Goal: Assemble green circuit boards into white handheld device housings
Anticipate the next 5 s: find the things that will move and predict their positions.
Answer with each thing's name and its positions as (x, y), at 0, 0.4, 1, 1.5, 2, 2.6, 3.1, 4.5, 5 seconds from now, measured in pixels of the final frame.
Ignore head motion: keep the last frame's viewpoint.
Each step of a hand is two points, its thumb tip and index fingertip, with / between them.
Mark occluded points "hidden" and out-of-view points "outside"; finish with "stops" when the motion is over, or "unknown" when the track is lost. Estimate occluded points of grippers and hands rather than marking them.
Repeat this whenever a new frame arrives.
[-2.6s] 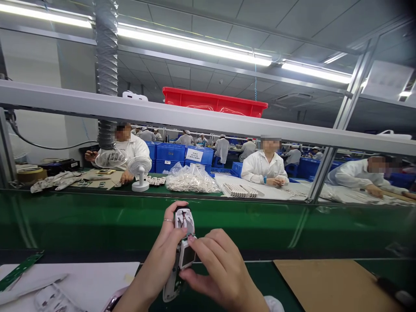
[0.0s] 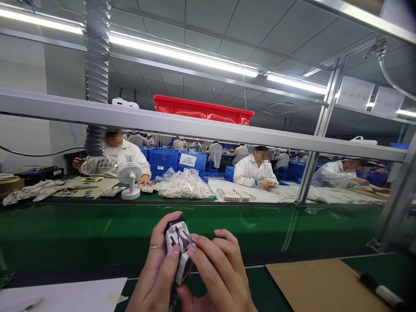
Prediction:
white device housing: (177, 253) (176, 251) (182, 247) (180, 265) (169, 254) (186, 265) outside (356, 311) outside
green circuit board with display: (183, 267) (182, 257) (183, 256) (177, 256) (171, 248) (185, 253) (285, 272) (291, 267) hidden
left hand: (172, 234)/(171, 213) (185, 241)/(173, 215) (187, 240)/(175, 213) (180, 222)/(177, 214) (177, 218)/(171, 209) (188, 223)/(178, 213) (243, 276)/(229, 248) (209, 284)/(193, 234) outside/(46, 289)
right hand: (185, 279)/(188, 250) (183, 264)/(185, 245) (184, 275)/(188, 243) (179, 250)/(182, 224) (172, 255)/(165, 258) (184, 242)/(182, 242) (283, 256)/(285, 268) (284, 257)/(287, 261) unknown

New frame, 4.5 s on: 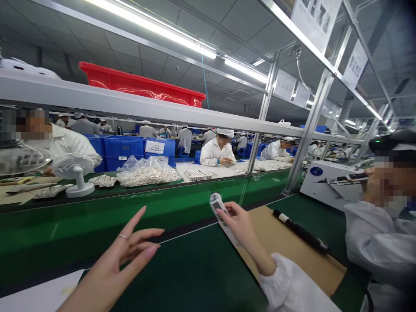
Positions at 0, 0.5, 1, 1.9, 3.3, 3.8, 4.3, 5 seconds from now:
white device housing: (225, 220) (238, 227) (252, 236) (252, 236) hidden hidden hidden hidden
white device housing: outside outside outside (120, 248) (118, 256) (114, 257) (112, 256) (111, 250)
green circuit board with display: hidden outside outside (151, 222) (126, 259) (132, 258) (121, 249) (118, 247)
left hand: (151, 242)/(143, 210) outside (30, 304)/(35, 297) (120, 207)/(120, 193) (136, 206)/(144, 204) (135, 211)/(134, 193) (134, 211)/(135, 196) (128, 220)/(126, 197)

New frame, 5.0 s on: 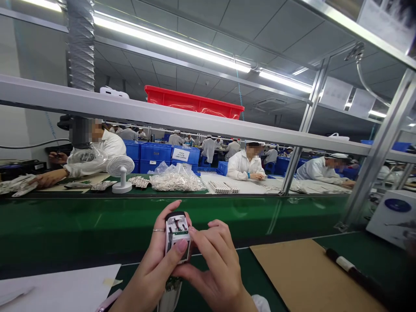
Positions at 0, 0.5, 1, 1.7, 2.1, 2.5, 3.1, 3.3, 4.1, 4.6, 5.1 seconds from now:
white device housing: hidden (181, 249) (162, 244) (170, 254) (170, 251) (172, 252) hidden hidden hidden hidden (180, 250)
green circuit board with display: (179, 258) (187, 258) (180, 257) (199, 249) (199, 247) (198, 246) (195, 259) (195, 258) (184, 249) (184, 247) (179, 238)
left hand: (182, 230)/(174, 204) (188, 249)/(171, 207) (165, 238)/(152, 210) (197, 263)/(185, 231) (195, 257)/(183, 226) (197, 258)/(185, 224) (183, 245)/(191, 210) (182, 247)/(191, 210) (177, 215)/(179, 205) (178, 216)/(177, 205) (176, 211)/(178, 207)
right hand: (174, 271)/(190, 229) (181, 279)/(191, 239) (178, 281)/(186, 227) (194, 270)/(195, 239) (194, 266)/(196, 237) (191, 267)/(195, 239) (186, 300)/(205, 236) (182, 297)/(204, 236) (183, 246)/(188, 217) (183, 245)/(188, 218) (179, 248)/(177, 251)

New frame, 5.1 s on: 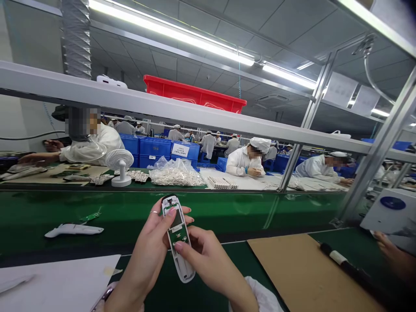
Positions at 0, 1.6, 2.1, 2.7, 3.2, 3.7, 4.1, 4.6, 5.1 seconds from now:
white device housing: (178, 239) (327, 278) stops
green circuit board with display: (177, 230) hidden (321, 271) stops
white device housing: (73, 230) (73, 230) (73, 230) (136, 212) (145, 220) (156, 225) (159, 214) (162, 224) (162, 221)
green circuit board with display: (93, 216) (93, 216) (93, 216) (136, 209) (160, 205) (189, 230) (178, 234) (182, 232) (185, 243)
right hand: (177, 239)/(175, 242) (313, 269)/(319, 265) (179, 228)/(182, 223) (156, 222)/(160, 221) (164, 226)/(166, 214) (191, 216)/(173, 232) (179, 222)/(184, 198) (178, 237)/(185, 203) (190, 236)/(178, 211)

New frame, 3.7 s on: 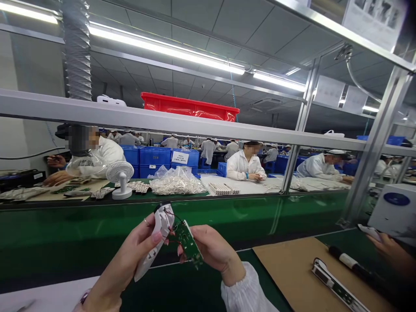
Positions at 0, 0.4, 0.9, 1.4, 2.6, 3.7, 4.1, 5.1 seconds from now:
white device housing: (154, 241) (157, 230) (161, 239) (158, 237) (141, 257) (143, 261) (144, 262) hidden
green circuit board with display: (188, 242) (178, 247) (183, 245) (186, 256) (165, 263) (164, 257) (160, 264) (166, 248)
left hand: (165, 227)/(170, 216) (172, 216)/(168, 203) (168, 213)/(154, 194) (179, 221)/(152, 198) (164, 214)/(161, 200) (157, 212)/(164, 203) (160, 214)/(157, 203) (169, 226)/(159, 205)
right hand: (191, 227)/(175, 244) (180, 234)/(184, 209) (179, 250)/(184, 214) (190, 248)/(178, 223) (164, 273)/(169, 233) (166, 262)/(169, 231) (159, 276)/(164, 238) (174, 249)/(175, 226)

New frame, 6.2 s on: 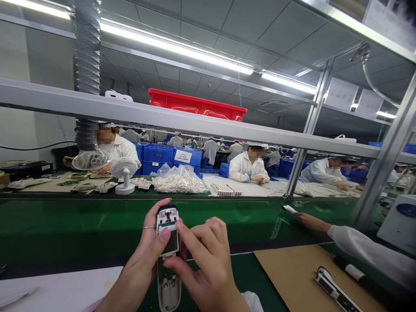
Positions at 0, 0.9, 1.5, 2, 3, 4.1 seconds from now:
white device housing: (169, 258) (169, 260) (165, 267) (162, 249) (166, 243) (165, 243)
green circuit board with display: (169, 247) (169, 245) (166, 248) (162, 235) (167, 233) (166, 234)
left hand: (171, 219)/(167, 199) (172, 211)/(170, 201) (173, 214)/(172, 205) (168, 210)/(163, 201) (174, 213)/(166, 202) (173, 212)/(166, 201)
right hand: (170, 255)/(178, 223) (170, 243)/(173, 214) (168, 243)/(174, 220) (166, 246)/(164, 247) (161, 249)/(167, 251) (169, 239)/(166, 252)

